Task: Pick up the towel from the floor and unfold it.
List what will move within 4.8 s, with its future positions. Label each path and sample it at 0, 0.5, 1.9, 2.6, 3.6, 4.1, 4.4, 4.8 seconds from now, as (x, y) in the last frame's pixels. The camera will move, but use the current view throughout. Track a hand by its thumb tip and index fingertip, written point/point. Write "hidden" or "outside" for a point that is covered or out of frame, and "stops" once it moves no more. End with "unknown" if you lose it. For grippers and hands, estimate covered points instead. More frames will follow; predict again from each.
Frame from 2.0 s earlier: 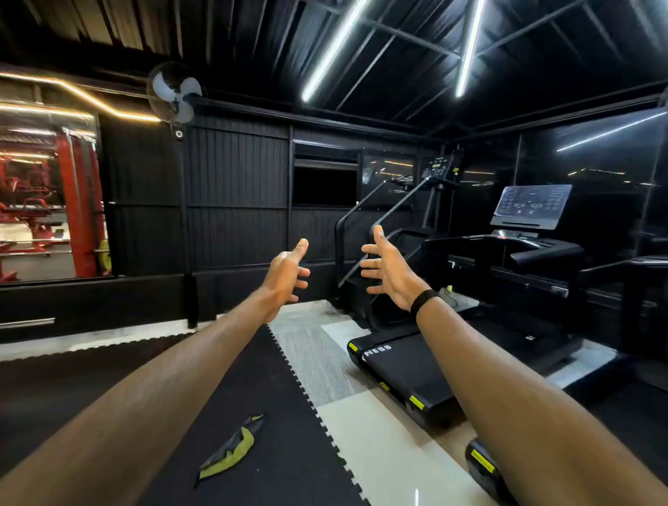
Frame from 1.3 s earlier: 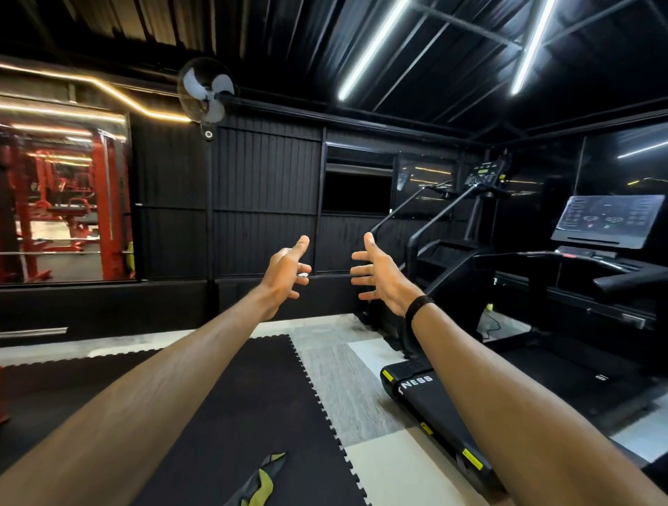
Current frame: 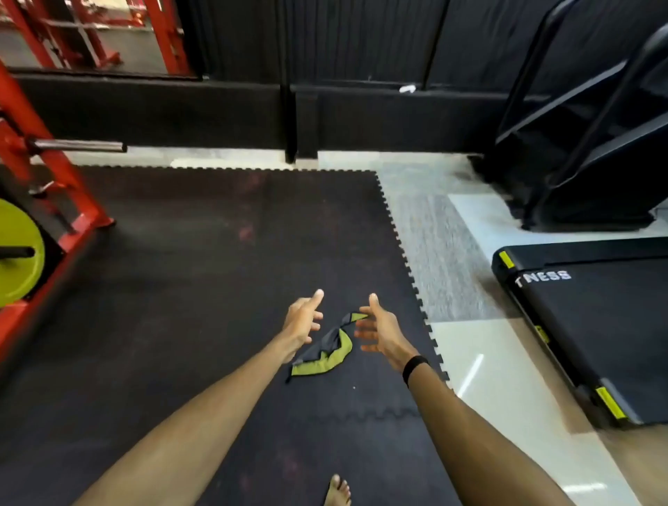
grey and yellow-green towel: (329, 349) (329, 349) (335, 327) (333, 295) (366, 197) (389, 184) (400, 164) (413, 159)
left hand: (319, 291)/(320, 304) (307, 288)/(307, 302) (330, 348)/(324, 349) (332, 296)/(329, 298) (363, 194)/(357, 195) (369, 154)/(379, 152) (393, 123)/(405, 126) (403, 113)/(415, 104)
right hand: (371, 295)/(357, 312) (350, 287)/(348, 305) (342, 341)/(341, 339) (339, 290)/(334, 289) (386, 162)/(375, 156) (440, 148)/(432, 145) (451, 157)/(438, 150) (450, 132)/(439, 128)

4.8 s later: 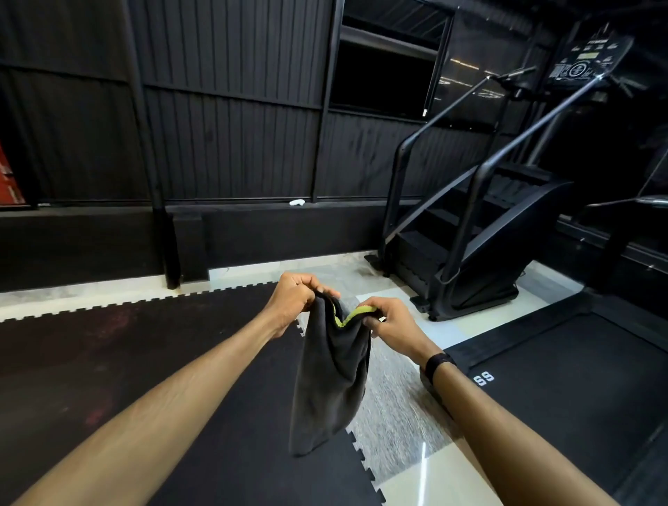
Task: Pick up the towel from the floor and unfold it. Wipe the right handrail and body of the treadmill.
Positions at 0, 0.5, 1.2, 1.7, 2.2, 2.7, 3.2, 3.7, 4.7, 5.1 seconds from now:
grey and yellow-green towel: (330, 370) (305, 382) (329, 377) (352, 349) (357, 363) (352, 362) (341, 302) (352, 319) (480, 307) (604, 320)
left hand: (303, 308)/(318, 299) (320, 295)/(338, 295) (319, 286)/(333, 287) (305, 295)/(305, 291) (324, 302)/(321, 290) (317, 303)/(323, 291) (331, 286)/(326, 277) (316, 279)/(315, 269) (453, 269)/(455, 259) (566, 282)/(570, 274)
right hand: (369, 321)/(355, 319) (346, 329)/(334, 320) (382, 321)/(383, 329) (395, 304)/(391, 304) (415, 312)/(407, 314) (408, 320)/(403, 320) (374, 298)/(372, 285) (396, 285)/(396, 282) (542, 291)/(545, 283) outside

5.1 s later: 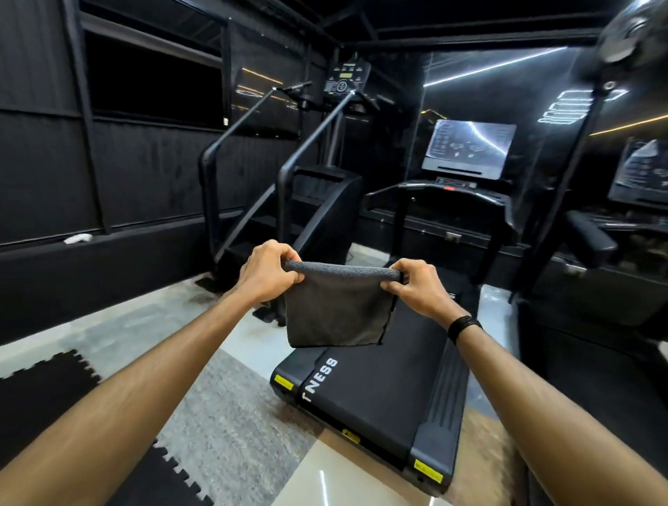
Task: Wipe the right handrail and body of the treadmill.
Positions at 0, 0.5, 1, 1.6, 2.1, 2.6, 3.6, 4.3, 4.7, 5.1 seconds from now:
grey and yellow-green towel: (339, 305) (403, 300) (459, 301) (523, 289) (529, 291) (529, 267) (535, 235) (513, 225) (509, 224) (512, 240)
left hand: (305, 279)/(303, 271) (377, 270)/(378, 264) (438, 274)/(441, 270) (501, 267)/(501, 264) (508, 268)/(509, 266) (510, 251)/(511, 249) (523, 223)/(519, 222) (505, 205)/(499, 215) (509, 201)/(504, 202) (506, 202)/(504, 204)
right hand: (384, 286)/(390, 282) (440, 289)/(446, 286) (499, 293)/(504, 292) (560, 286)/(564, 283) (561, 286)/(564, 285) (557, 267)/(558, 264) (555, 228)/(554, 224) (505, 220)/(506, 216) (510, 214)/(509, 216) (518, 227)/(518, 234)

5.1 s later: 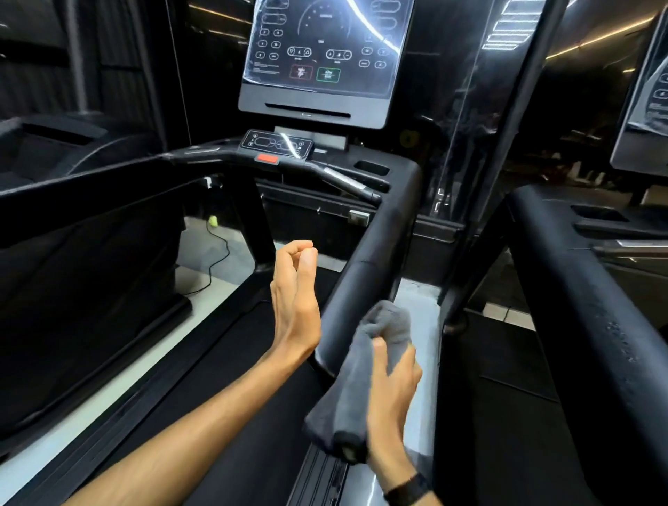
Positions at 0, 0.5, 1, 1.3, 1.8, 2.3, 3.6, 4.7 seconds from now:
grey and yellow-green towel: (357, 381) (382, 312) (349, 323) (380, 312) (349, 311) (380, 353) (354, 309) (366, 276)
left hand: (306, 252)/(317, 249) (322, 256)/(332, 250) (316, 254)/(330, 248) (316, 256)/(331, 247) (310, 252)/(328, 247) (324, 256)/(333, 248) (318, 255)/(335, 249) unknown
right hand: (377, 332)/(387, 337) (385, 287)/(389, 294) (341, 282)/(355, 280) (388, 289)/(390, 300) (339, 271)/(357, 268) (389, 320)/(385, 334) (348, 266)/(379, 267) (353, 242)/(368, 239)

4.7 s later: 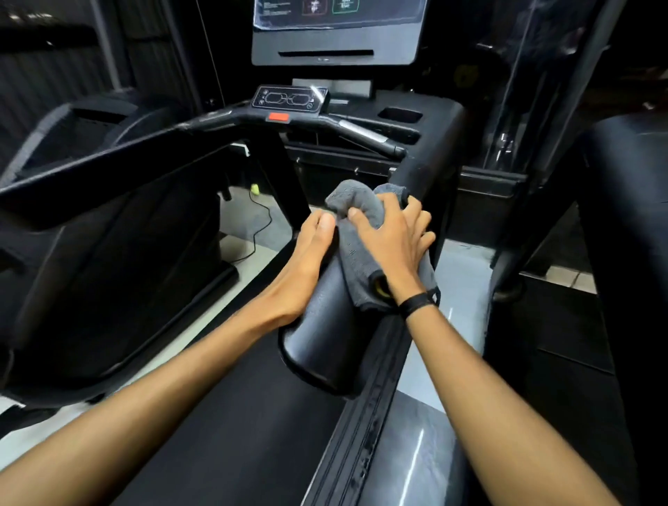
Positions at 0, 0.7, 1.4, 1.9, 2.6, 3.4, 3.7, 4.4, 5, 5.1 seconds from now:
grey and yellow-green towel: (374, 248) (369, 303) (415, 221) (341, 317) (344, 296) (351, 291) (361, 290) (360, 298) (407, 289) (389, 292)
right hand: (355, 210)/(377, 204) (355, 264)/(382, 254) (413, 187)/(427, 195) (310, 279)/(342, 264) (320, 246)/(342, 232) (351, 259)/(376, 254) (362, 252)/(390, 252) (368, 244)/(392, 285) (418, 250)/(431, 287) (415, 250)/(428, 288)

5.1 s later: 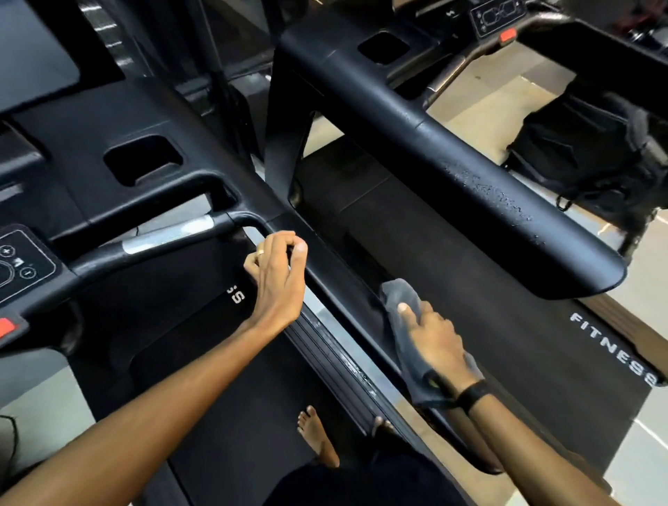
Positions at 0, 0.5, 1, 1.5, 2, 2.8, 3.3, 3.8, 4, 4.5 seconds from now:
grey and yellow-green towel: (420, 346) (362, 284) (409, 351) (369, 289) (351, 290) (331, 268) (372, 294) (318, 253) (325, 269) (326, 251)
left hand: (297, 244)/(304, 247) (313, 215)/(316, 224) (329, 218)/(323, 225) (317, 200)/(319, 193) (298, 173)/(300, 174) (297, 169)/(299, 174) (295, 170)/(297, 174) (293, 167)/(296, 172) (292, 165)/(295, 171) (288, 164)/(293, 171)
right hand: (402, 306)/(415, 310) (352, 255)/(360, 265) (391, 300)/(407, 309) (358, 260)/(369, 280) (338, 248)/(359, 261) (316, 229)/(336, 242) (360, 259)/(364, 278) (303, 221)/(325, 226) (311, 238)/(332, 249) (317, 219)/(330, 238)

